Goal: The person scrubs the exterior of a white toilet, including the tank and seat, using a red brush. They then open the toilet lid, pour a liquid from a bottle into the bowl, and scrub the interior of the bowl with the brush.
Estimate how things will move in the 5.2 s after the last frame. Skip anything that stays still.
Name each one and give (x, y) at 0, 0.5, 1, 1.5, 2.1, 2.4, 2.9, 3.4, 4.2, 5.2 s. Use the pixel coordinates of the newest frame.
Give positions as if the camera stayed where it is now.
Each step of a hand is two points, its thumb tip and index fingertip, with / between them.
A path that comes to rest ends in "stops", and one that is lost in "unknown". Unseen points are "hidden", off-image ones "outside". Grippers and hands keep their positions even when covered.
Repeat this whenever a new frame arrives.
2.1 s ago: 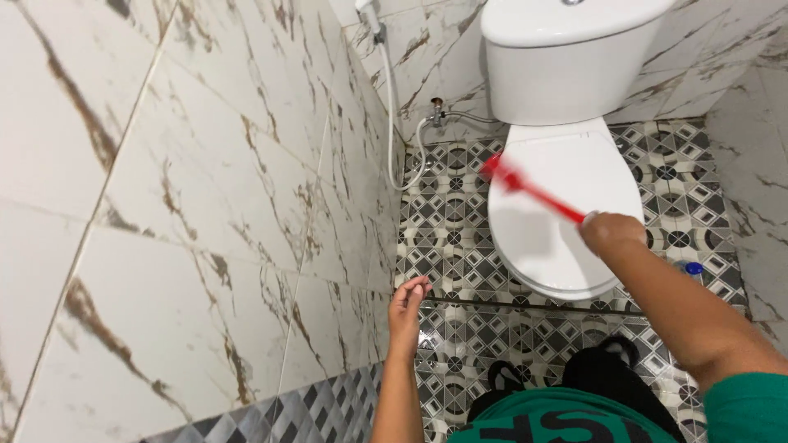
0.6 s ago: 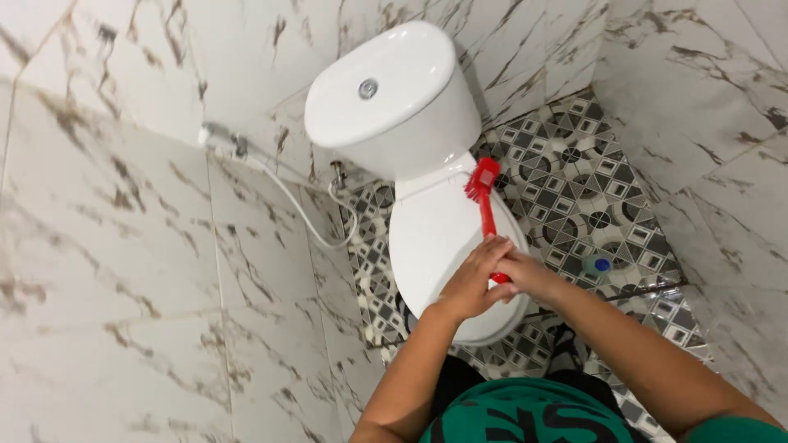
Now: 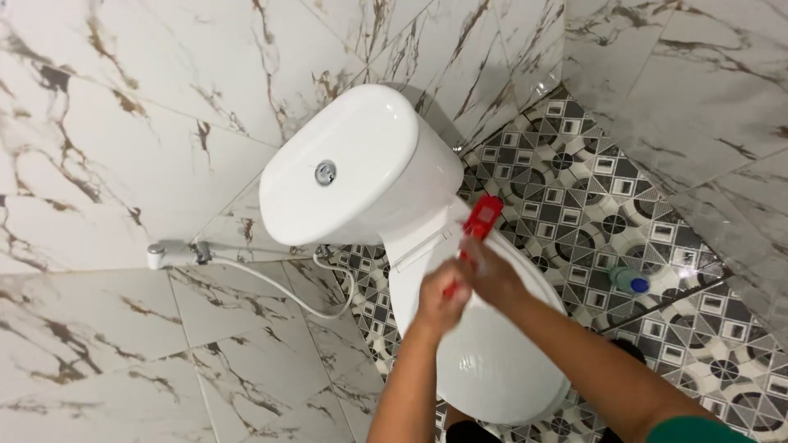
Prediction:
red toilet brush: (469, 246) (477, 192) (507, 216) (513, 221) (534, 238) (554, 252) (572, 272) (607, 311) (625, 334) (582, 425)
left hand: (472, 284)/(463, 288) (482, 185)/(482, 194) (503, 214)/(506, 222) (557, 218)/(550, 220) (562, 233)/(559, 243) (594, 255)/(584, 261) (616, 277)/(606, 287) (662, 325)/(643, 333) (667, 339)/(669, 361) outside
right hand: (459, 258)/(462, 242) (475, 226)/(476, 224) (496, 238)/(502, 237) (506, 238)/(505, 238) (528, 258)/(533, 258) (546, 274)/(539, 270) (563, 287)/(568, 283) (595, 325)/(600, 327) (583, 339)/(588, 319) (587, 397)/(569, 391)

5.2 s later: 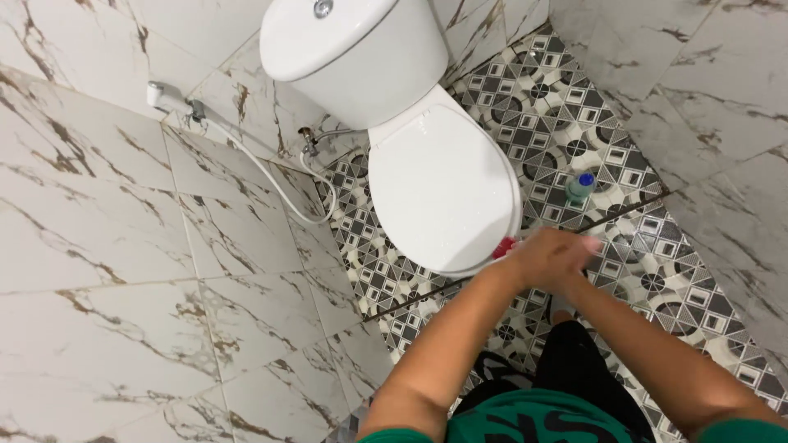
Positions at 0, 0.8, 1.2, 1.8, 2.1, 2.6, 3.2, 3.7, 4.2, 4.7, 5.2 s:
red toilet brush: (523, 250) (455, 309) (430, 320) (399, 327) (392, 316) (388, 279) (361, 246) (351, 219) (336, 194) (342, 182) (333, 182)
left hand: (593, 244)/(575, 266) (467, 343)/(467, 353) (418, 344)/(409, 359) (393, 370)/(374, 379) (384, 355)/(366, 365) (380, 296)/(364, 309) (338, 261)/(327, 275) (320, 216)/(311, 228) (303, 196)/(291, 207) (317, 187)/(306, 197) (293, 179)/(282, 189)
right hand: (534, 246)/(519, 246) (448, 322)/(445, 313) (438, 318)/(432, 306) (409, 317)/(412, 313) (405, 305)/(406, 298) (403, 289)/(399, 279) (384, 255)/(386, 252) (369, 234)/(372, 225) (355, 204)/(361, 199) (366, 198)/(358, 187) (356, 185)/(361, 191)

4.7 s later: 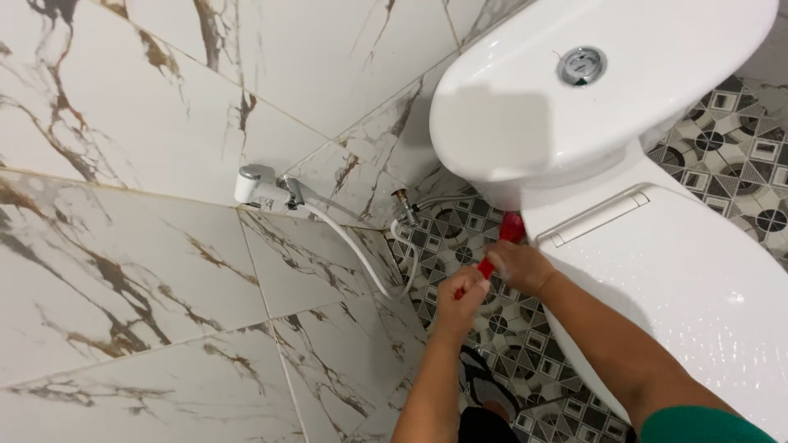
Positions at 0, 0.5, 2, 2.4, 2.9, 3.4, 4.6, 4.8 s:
red toilet brush: (490, 261) (494, 274) (525, 348) (526, 358) (557, 400) outside outside outside
left hand: (489, 294)/(468, 307) (488, 311)/(460, 317) (518, 377)/(497, 388) (523, 396)/(499, 409) outside outside outside outside
right hand: (500, 268)/(489, 253) (496, 257)/(495, 259) (518, 335)/(525, 332) (526, 348)/(519, 345) (556, 397)/(548, 382) (574, 420)/(576, 413) outside outside

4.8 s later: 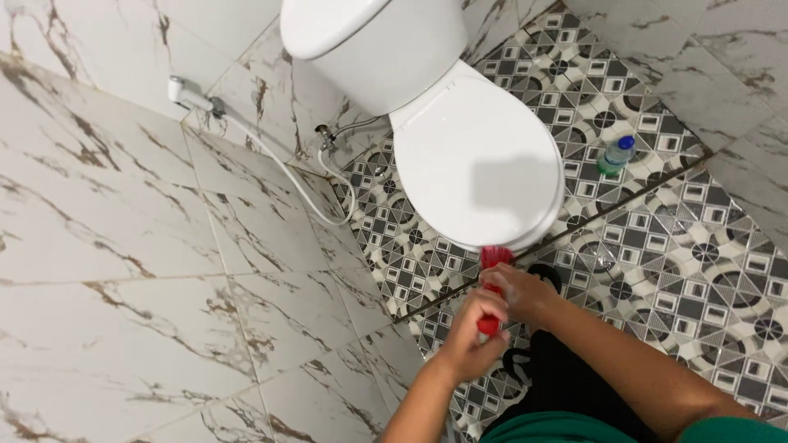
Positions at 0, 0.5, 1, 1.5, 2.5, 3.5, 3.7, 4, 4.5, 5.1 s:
red toilet brush: (492, 289) (509, 282) (546, 283) (567, 241) (595, 113) (544, 62) (539, 47) (526, 84) (536, 125) (488, 104)
left hand: (506, 332)/(497, 315) (534, 319)/(533, 306) (578, 348)/(544, 348) (608, 283)/(590, 284) (689, 107)/(668, 110) (631, 47)/(607, 61) (626, 43)/(605, 48) (600, 94)/(592, 86) (572, 163)/(540, 127) (448, 271)/(437, 265)
right hand: (490, 301)/(482, 277) (497, 293)/(494, 271) (527, 293)/(528, 274) (550, 233)/(556, 218) (575, 136)/(571, 133) (526, 83)/(518, 75) (526, 67)/(520, 45) (530, 91)/(525, 72) (557, 134)/(556, 112) (504, 108)/(512, 96)

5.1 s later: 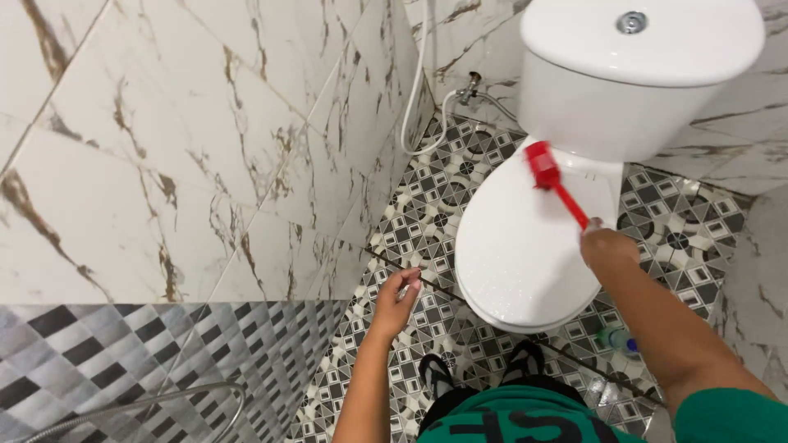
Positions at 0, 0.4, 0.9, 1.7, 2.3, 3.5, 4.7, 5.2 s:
red toilet brush: (581, 217) (549, 231) (593, 263) (642, 298) (656, 286) (657, 305) (644, 355) (628, 400)
left hand: (418, 283)/(417, 271) (401, 298)/(402, 290) (420, 287)/(422, 280) (459, 274)/(462, 268) (449, 263)/(453, 261) (480, 260)/(484, 252) (482, 304)/(490, 297) (404, 324)/(413, 313)
right hand: (585, 234)/(601, 232) (580, 244)/(586, 232) (605, 285)/(614, 281) (662, 322)/(678, 316) (669, 307)/(670, 310) (683, 330)/(676, 320) (661, 394)/(655, 384) outside/(628, 417)

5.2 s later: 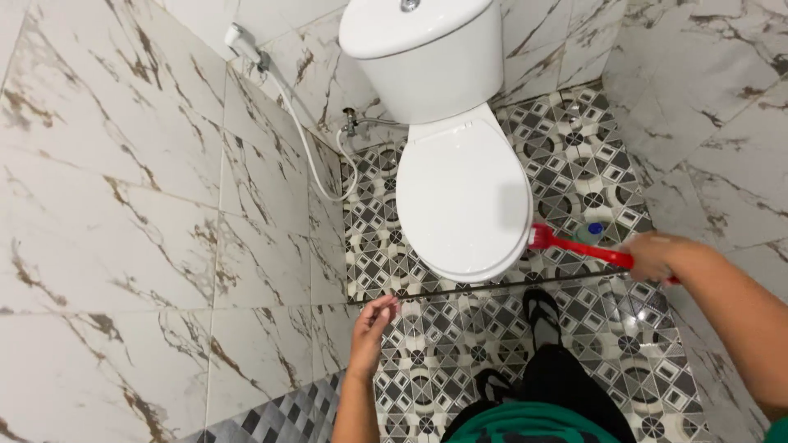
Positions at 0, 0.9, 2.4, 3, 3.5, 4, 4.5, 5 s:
red toilet brush: (603, 255) (554, 303) (364, 297) (374, 240) (359, 214) (361, 186) (377, 160) (369, 162)
left hand: (386, 310)/(390, 297) (386, 330)/(389, 315) (350, 329)/(341, 317) (357, 251)/(352, 247) (334, 226)/(329, 220) (330, 190)/(323, 188) (353, 163)/(347, 163) (339, 161)/(331, 161)
right hand: (640, 278)/(614, 268) (568, 317)/(574, 316) (381, 303)/(368, 281) (392, 249)/(386, 237) (377, 228)/(374, 215) (384, 205)/(382, 193) (396, 180)/(395, 169) (388, 181)/(391, 176)

